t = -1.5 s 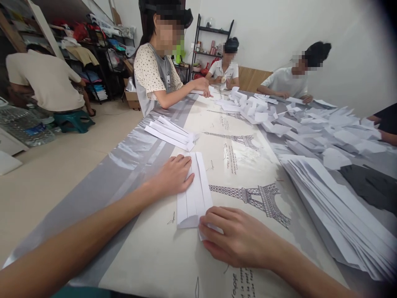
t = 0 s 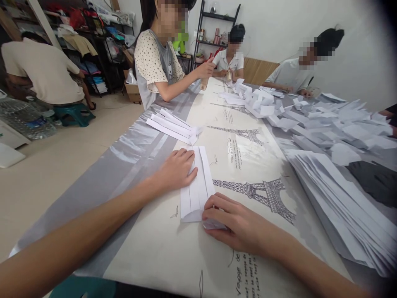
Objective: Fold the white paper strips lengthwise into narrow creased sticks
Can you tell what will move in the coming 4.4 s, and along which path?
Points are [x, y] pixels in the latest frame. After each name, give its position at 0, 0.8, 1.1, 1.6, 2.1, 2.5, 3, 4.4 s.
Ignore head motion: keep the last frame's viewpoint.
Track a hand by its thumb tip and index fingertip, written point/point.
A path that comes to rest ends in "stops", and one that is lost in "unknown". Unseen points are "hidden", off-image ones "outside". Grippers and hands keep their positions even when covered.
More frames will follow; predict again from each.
left hand: [195, 167]/[194, 158] [196, 167]/[195, 158] [196, 167]/[195, 158] [196, 168]/[195, 158] [196, 167]/[195, 158] [196, 168]/[196, 159] [196, 167]/[196, 159] [210, 210]/[198, 203]
right hand: [208, 225]/[204, 226] [207, 220]/[206, 224] [206, 215]/[206, 224] [204, 216]/[207, 216] [203, 217]/[211, 211] [206, 221]/[209, 214] [203, 220]/[207, 214] [216, 210]/[224, 202]

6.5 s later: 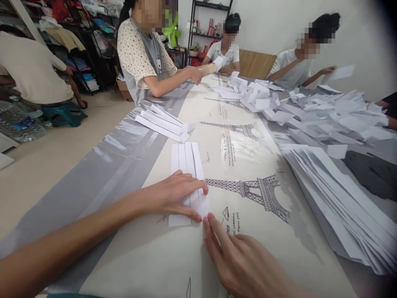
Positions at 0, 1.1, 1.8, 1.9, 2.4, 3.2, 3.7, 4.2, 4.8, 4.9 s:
folded white paper strip: [197, 177] [193, 178] [196, 178] [196, 179] [197, 182] [205, 172] [206, 176] [203, 177] stops
left hand: [203, 221]/[204, 198] [197, 223]/[199, 199] [199, 219]/[201, 195] [198, 219]/[203, 192] [196, 220]/[202, 178] [200, 207]/[206, 211] [200, 215]/[203, 212] [202, 220]/[205, 215] [201, 213]/[199, 217] [200, 213]/[199, 216]
right hand: [225, 252]/[207, 229] [207, 236]/[195, 226] [207, 238]/[192, 228] [208, 238]/[192, 227] [205, 233]/[193, 229] [225, 208]/[213, 209] [223, 208]/[214, 215] [221, 211]/[217, 220] [222, 214]/[216, 222] [223, 213]/[218, 225]

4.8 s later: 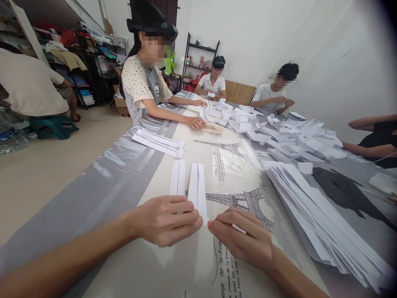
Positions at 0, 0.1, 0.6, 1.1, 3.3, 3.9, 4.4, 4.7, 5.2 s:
folded white paper strip: [198, 192] [198, 192] [200, 194] [203, 196] [154, 144] stops
long white paper sheet: hidden hidden hidden hidden [304, 179] [247, 210] [208, 221] [206, 212] [211, 218]
left hand: [198, 222]/[196, 226] [197, 222]/[196, 225] [194, 225]/[193, 227] [197, 223]/[199, 224] [163, 158]/[168, 153] [186, 178]/[185, 176] [199, 189]/[192, 199] [191, 175]/[181, 189] [203, 199]/[201, 201]
right hand: [216, 223]/[211, 229] [217, 222]/[213, 232] [215, 227]/[212, 237] [215, 227]/[212, 237] [320, 177]/[316, 175] [261, 179]/[261, 185] [207, 201]/[210, 193] [215, 197]/[213, 204] [218, 193]/[214, 205]

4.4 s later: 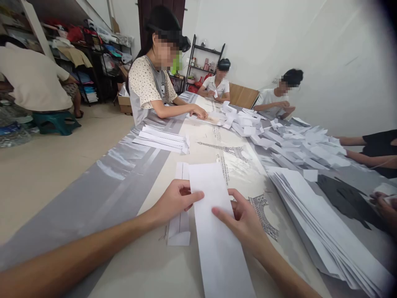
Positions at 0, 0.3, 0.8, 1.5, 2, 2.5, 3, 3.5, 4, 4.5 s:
long white paper sheet: [215, 228] [213, 218] [219, 224] [211, 217] [223, 204] [217, 218] [221, 225] [221, 230] [217, 228] [203, 205]
left hand: [206, 194]/[198, 203] [198, 178]/[187, 193] [211, 205]/[208, 207] [217, 207]/[215, 197] [205, 176]/[200, 187] [200, 181]/[192, 193] [199, 201]/[198, 194] [200, 203]/[196, 197] [195, 198]/[195, 202] [193, 195]/[189, 195]
right hand: [214, 206]/[216, 198] [223, 203]/[220, 210] [226, 199]/[221, 211] [221, 208]/[216, 188] [225, 212]/[211, 194] [229, 206]/[214, 190] [227, 213]/[219, 188] [218, 230]/[209, 199] [219, 218]/[203, 204] [210, 229]/[197, 204]

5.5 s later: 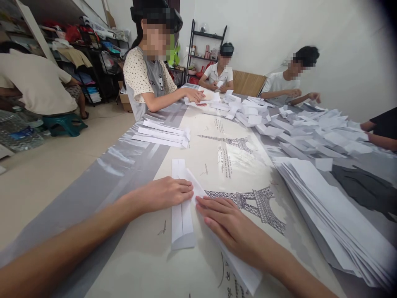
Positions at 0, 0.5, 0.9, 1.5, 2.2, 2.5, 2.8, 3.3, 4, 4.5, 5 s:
folded white paper strip with center seam: [182, 207] [182, 207] [182, 207] [182, 207] [182, 207] [181, 195] [181, 196] [181, 194] [175, 188] [172, 190] [172, 190]
long white paper sheet: [211, 223] [220, 243] [220, 239] [220, 241] [218, 236] [214, 232] [214, 229] [212, 228] [206, 217] stops
left hand: [185, 197]/[195, 199] [199, 203]/[192, 201] [199, 203]/[190, 194] [197, 198]/[195, 191] [202, 201]/[197, 194] [196, 192]/[193, 183] [198, 194]/[199, 182] [196, 192]/[202, 179] [197, 194]/[195, 172] stops
right hand: [208, 222]/[195, 211] [211, 210]/[196, 194] [212, 210]/[195, 193] [212, 210]/[196, 189] [215, 217]/[203, 201] [207, 216]/[198, 196] [207, 228]/[199, 196] [210, 234]/[202, 200] [211, 231]/[201, 202] [212, 231]/[201, 203] [232, 253]/[211, 227]

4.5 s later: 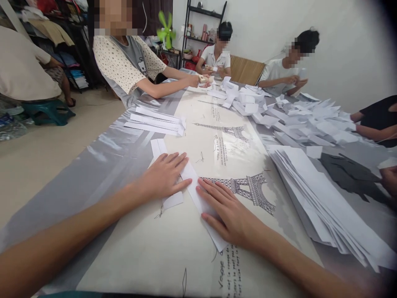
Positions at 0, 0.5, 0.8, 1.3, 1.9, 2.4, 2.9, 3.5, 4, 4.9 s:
folded white paper strip with center seam: [166, 174] [166, 174] [166, 174] [166, 174] [166, 174] [166, 174] [170, 175] [168, 191] [157, 201] [157, 201]
long white paper sheet: [200, 201] [201, 200] [202, 202] [209, 222] [209, 220] [208, 218] [220, 206] [217, 198] [235, 191] [206, 169]
left hand: [191, 180]/[190, 160] [191, 179]/[189, 160] [191, 180]/[189, 161] [201, 194]/[202, 171] [201, 191]/[201, 165] [203, 190]/[201, 167] [192, 178]/[192, 182] [197, 187]/[194, 192] [189, 177]/[186, 183] [183, 168]/[178, 177]
right hand: [206, 214]/[195, 188] [225, 232]/[205, 210] [245, 267]/[225, 240] [207, 186]/[195, 180] [209, 196]/[198, 190] [231, 252]/[221, 247] [211, 187]/[210, 189] [211, 189]/[207, 195] [230, 184]/[228, 188] [259, 149]/[254, 143]

